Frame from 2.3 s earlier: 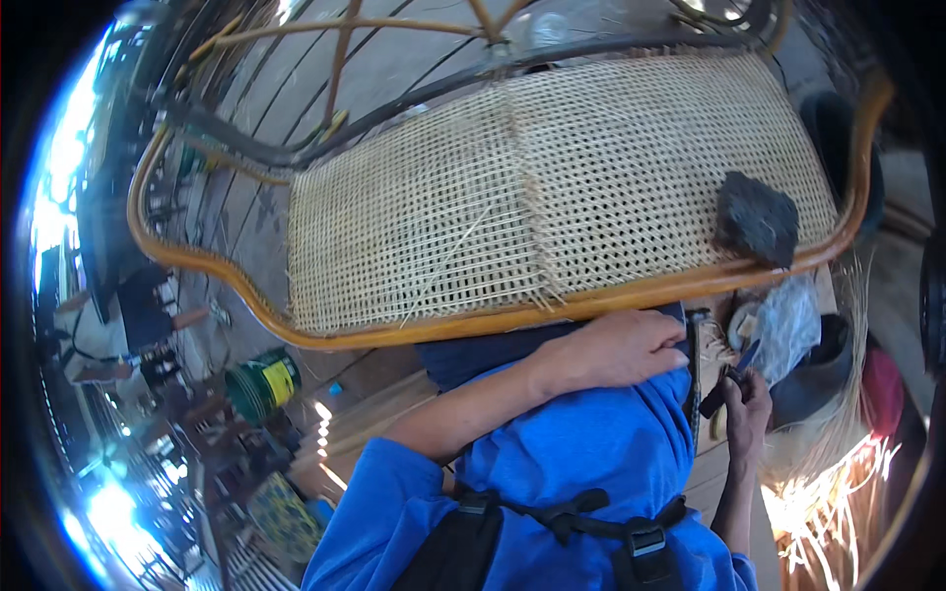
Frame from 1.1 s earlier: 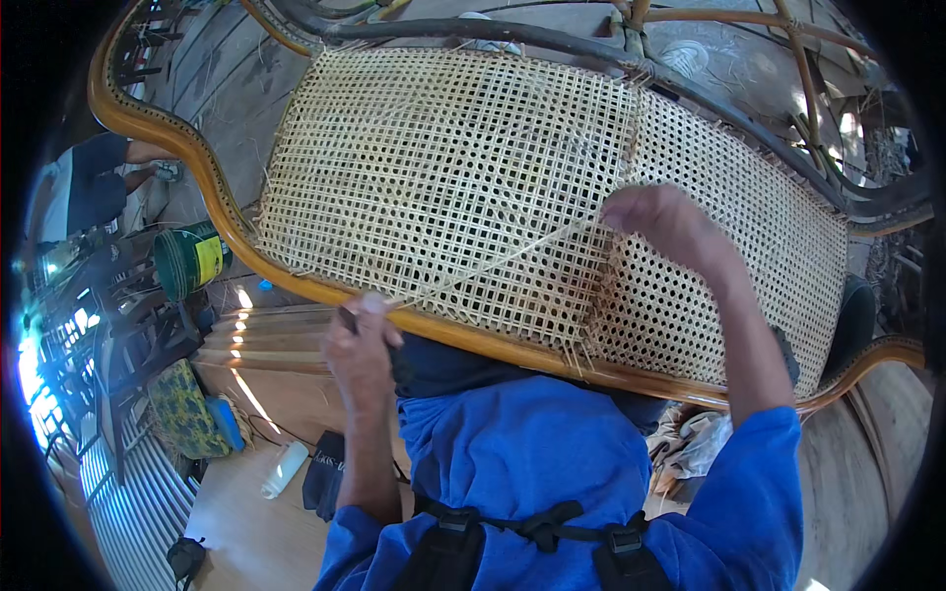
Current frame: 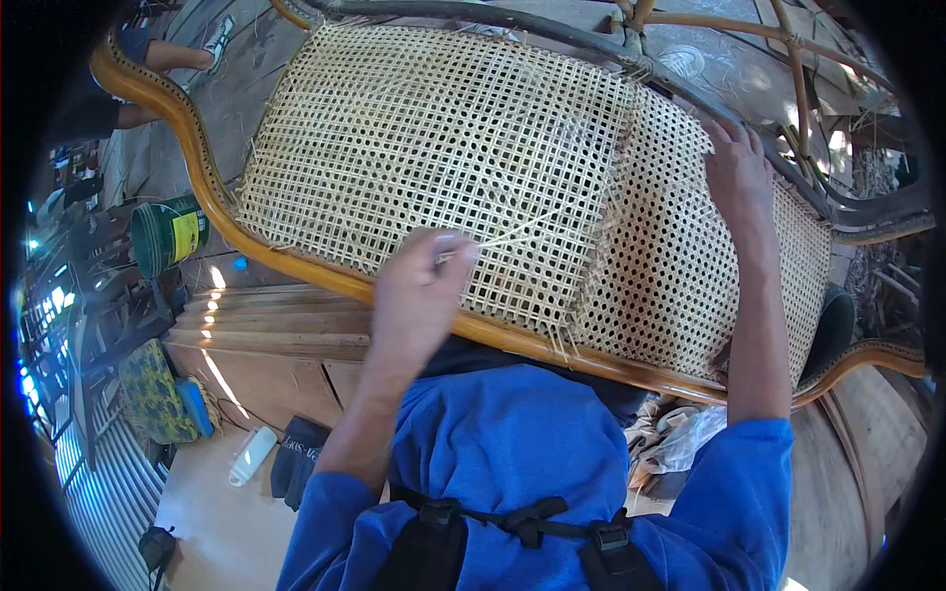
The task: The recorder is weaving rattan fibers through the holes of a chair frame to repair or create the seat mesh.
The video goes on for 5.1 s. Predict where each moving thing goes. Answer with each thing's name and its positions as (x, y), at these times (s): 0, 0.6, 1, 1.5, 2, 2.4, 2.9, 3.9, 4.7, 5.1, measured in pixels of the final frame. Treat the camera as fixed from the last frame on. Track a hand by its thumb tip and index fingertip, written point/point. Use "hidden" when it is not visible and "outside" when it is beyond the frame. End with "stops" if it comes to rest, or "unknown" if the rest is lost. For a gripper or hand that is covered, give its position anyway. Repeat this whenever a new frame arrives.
small knife with dark wrapped handle: (442, 263) (357, 296) (349, 302) (466, 284) (471, 320) (476, 352) (571, 315) hidden hidden hidden
thin pale rattan strand: (517, 228) (500, 232) (504, 229) (535, 217) (564, 205) (573, 241) (584, 298) (628, 192) stops
left hand: (470, 253)/(466, 249) (374, 289)/(373, 295) (373, 299)/(368, 305) (484, 289)/(482, 286) (533, 236)/(521, 216) (522, 345)/(527, 331) (562, 319)/(560, 304) (576, 167)/(559, 171) (578, 164)/(567, 166) (577, 185)/(566, 189)
right hand: (693, 150)/(689, 137) (648, 172)/(654, 174) (642, 171)/(648, 171) (682, 166)/(666, 147) (608, 195)/(604, 177) (669, 218)/(662, 213) (616, 314)/(604, 296) (646, 200)/(641, 206) (647, 195)/(639, 199) (638, 191)/(637, 201)

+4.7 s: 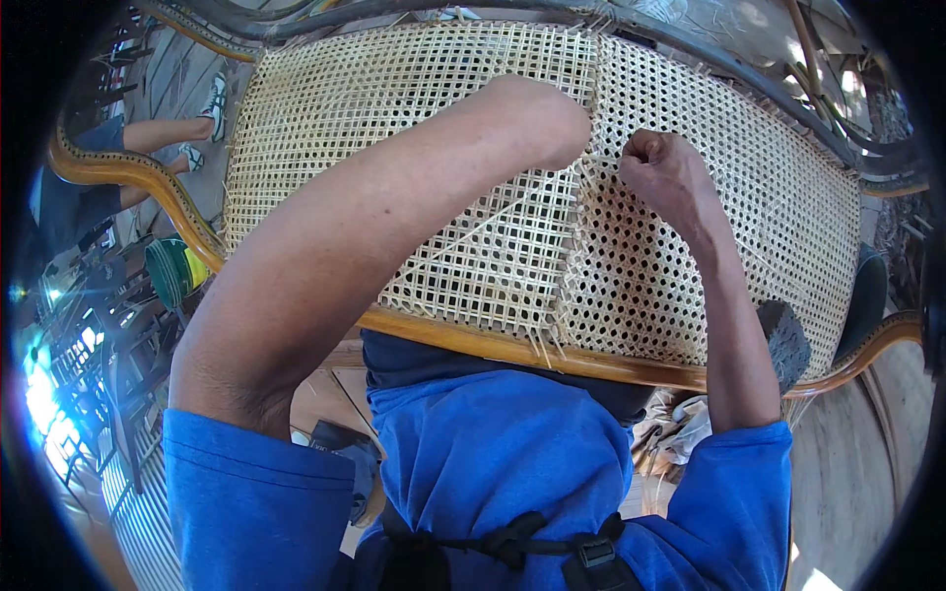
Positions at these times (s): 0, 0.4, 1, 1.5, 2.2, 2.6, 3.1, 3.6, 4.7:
small knife with dark wrapped handle: hidden hidden (490, 143) (411, 151) (442, 154) (489, 194) (447, 206) (435, 145) (546, 152)
thin pale rattan strand: (606, 160) (608, 157) (577, 145) (571, 155) (576, 148) (536, 174) (482, 188) (578, 159) (563, 157)
left hand: (538, 142)/(531, 145) (540, 166)/(531, 172) (527, 150)/(484, 154) (520, 160)/(500, 169) (541, 160)/(524, 165) (484, 193)/(459, 204) (445, 208)/(420, 222) (510, 173)/(511, 173) (527, 174)/(499, 188)
right hand: (631, 163)/(625, 169) (622, 160)/(623, 172) (598, 138)/(605, 141) (582, 157)/(600, 169) (572, 152)/(589, 162) (581, 161)/(577, 142) (506, 169)/(512, 161) (588, 165)/(603, 173) (570, 163)/(569, 147)

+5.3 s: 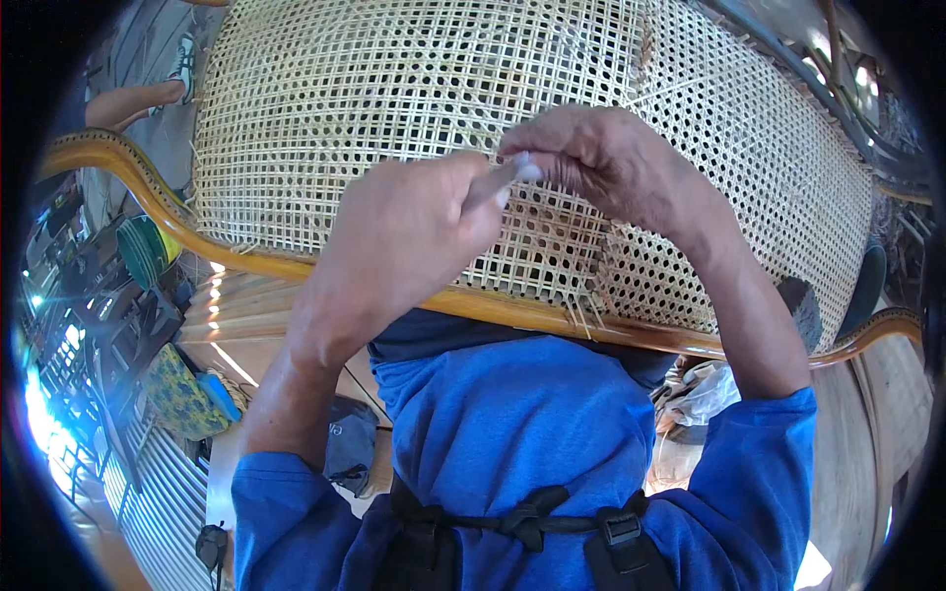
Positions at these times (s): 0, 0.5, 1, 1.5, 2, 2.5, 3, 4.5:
small knife with dark wrapped handle: (485, 188) (429, 122) (438, 128) (469, 179) (455, 192) (442, 179) (507, 162) (288, 230)
thin pale rattan strand: (636, 100) (601, 122) (602, 120) (541, 146) (586, 122) (567, 131) (590, 131) (470, 151)
left hand: (498, 194)/(457, 207) (553, 126)/(537, 132) (546, 138)/(537, 138) (466, 177)/(435, 185) (467, 198)/(457, 203) (451, 191)/(444, 195) (533, 182)/(503, 205) (297, 124)/(321, 128)
right hand: (548, 148)/(543, 127) (618, 128)/(635, 132) (611, 128)/(625, 131) (598, 114)/(600, 101) (690, 82)/(693, 64) (674, 98)/(669, 79) (696, 105)/(686, 90) (709, 223)/(710, 216)

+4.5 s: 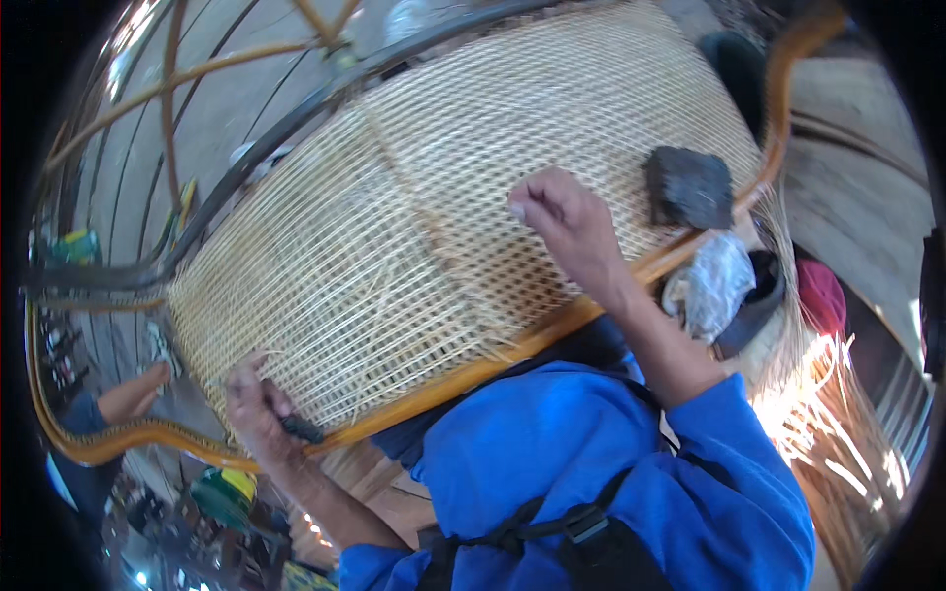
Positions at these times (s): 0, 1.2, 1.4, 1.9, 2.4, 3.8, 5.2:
small knife with dark wrapped handle: (288, 420) (340, 344) (312, 250) (407, 154) (407, 161) (400, 208) (326, 214)
thin pale rattan strand: (355, 307) hidden hidden (426, 166) (430, 157) (425, 180) hidden
small stick with white glue tip: hidden hidden (765, 228) (478, 151) (456, 160) (462, 151) (693, 231)
left hand: (252, 361)/(269, 354) (330, 246)/(330, 241) (325, 191)/(328, 187) (431, 154)/(430, 160) (432, 160)/(429, 170) (433, 161)/(434, 166) (356, 149)/(345, 138)
right hand: (517, 211)/(519, 204) (720, 240)/(712, 237) (756, 251)/(751, 236) (487, 166)/(488, 180) (473, 173)/(475, 182) (483, 163)/(475, 170) (699, 246)/(694, 242)

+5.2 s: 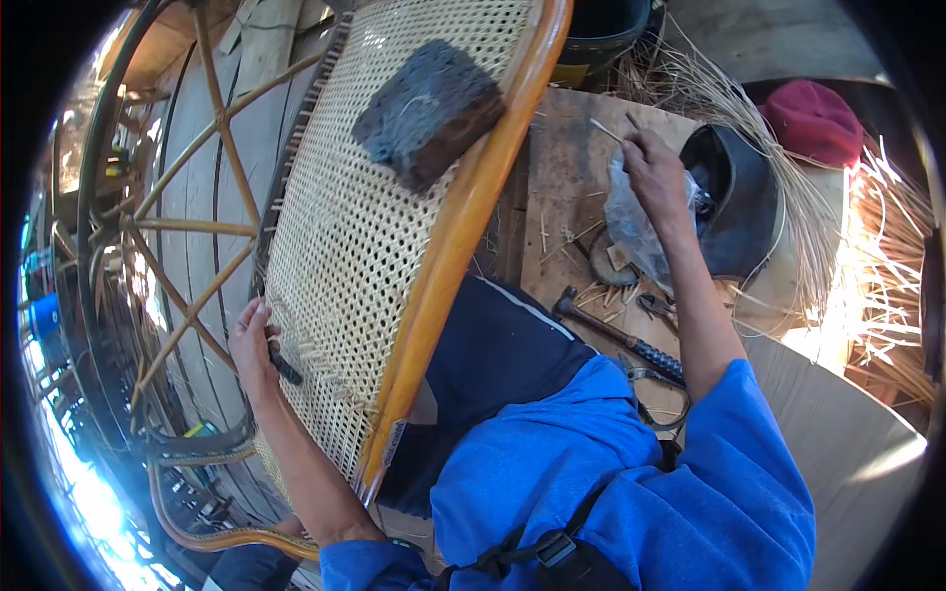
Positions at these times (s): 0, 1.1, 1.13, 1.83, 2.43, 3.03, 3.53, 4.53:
small knife with dark wrapped handle: (275, 355) (271, 368) (273, 367) (282, 369) (288, 341) (291, 343) (291, 344) (289, 312)
small stick with white glue tip: (609, 133) hidden hidden hidden (271, 246) (277, 268) (284, 269) (285, 193)
left hand: (262, 305)/(261, 300) (257, 318)/(259, 317) (258, 316)/(260, 315) (263, 314)/(263, 307) (272, 302)/(281, 302) (270, 302)/(278, 301) (270, 305)/(278, 299) (291, 314)/(289, 310)
right hand: (628, 143)/(625, 143) (527, 83)/(530, 85) (525, 81)/(524, 80) (577, 78)/(570, 71) (280, 229)/(280, 228) (279, 256)/(278, 256) (286, 254)/(286, 257) (293, 183)/(292, 181)

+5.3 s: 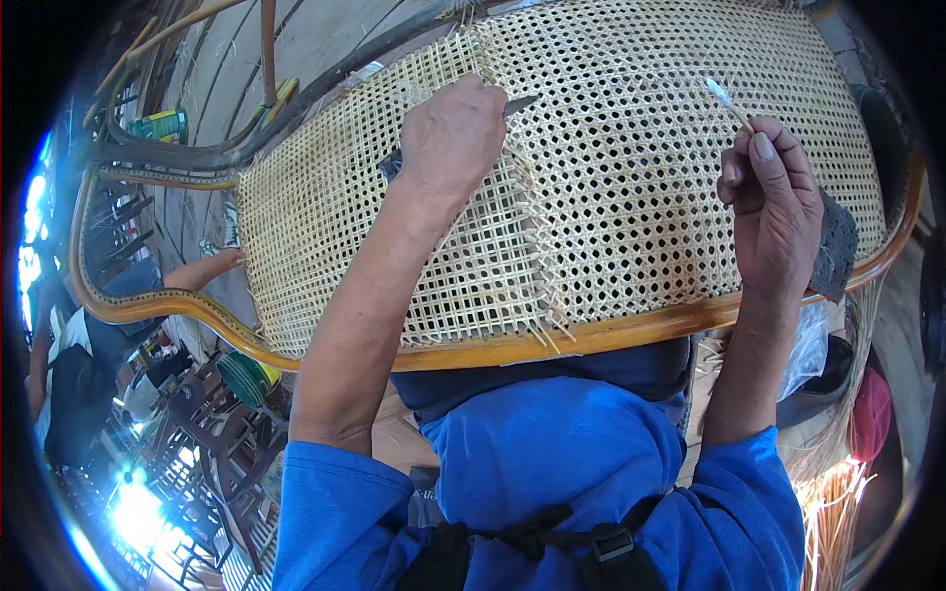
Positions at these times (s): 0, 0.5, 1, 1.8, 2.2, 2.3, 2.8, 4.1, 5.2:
small knife with dark wrapped handle: (506, 109) (490, 118) (431, 205) (446, 200) (465, 205) (467, 206) (475, 214) (304, 302) (584, 114)
thin pale rattan strand: hidden hidden hidden (516, 159) (518, 160) (517, 164) (519, 159) (408, 220) (480, 217)
small stick with white glue tip: (730, 106) (913, 332) hidden hidden hidden hidden hidden hidden hidden
left hand: (492, 114)/(490, 114) (497, 123)/(488, 101) (448, 216)/(429, 217) (460, 209)/(452, 230) (471, 208)/(462, 229) (471, 210)/(463, 227) (468, 222)/(466, 236) (314, 281)/(344, 276) (459, 247)/(450, 256)
right hand: (767, 145)/(753, 120) (893, 354)/(890, 339) (843, 311)/(854, 305) (538, 101)/(543, 95) (540, 106)/(539, 104) (539, 106)/(537, 106) (543, 111)/(543, 113) (456, 221)/(460, 196) (582, 127)/(595, 118)

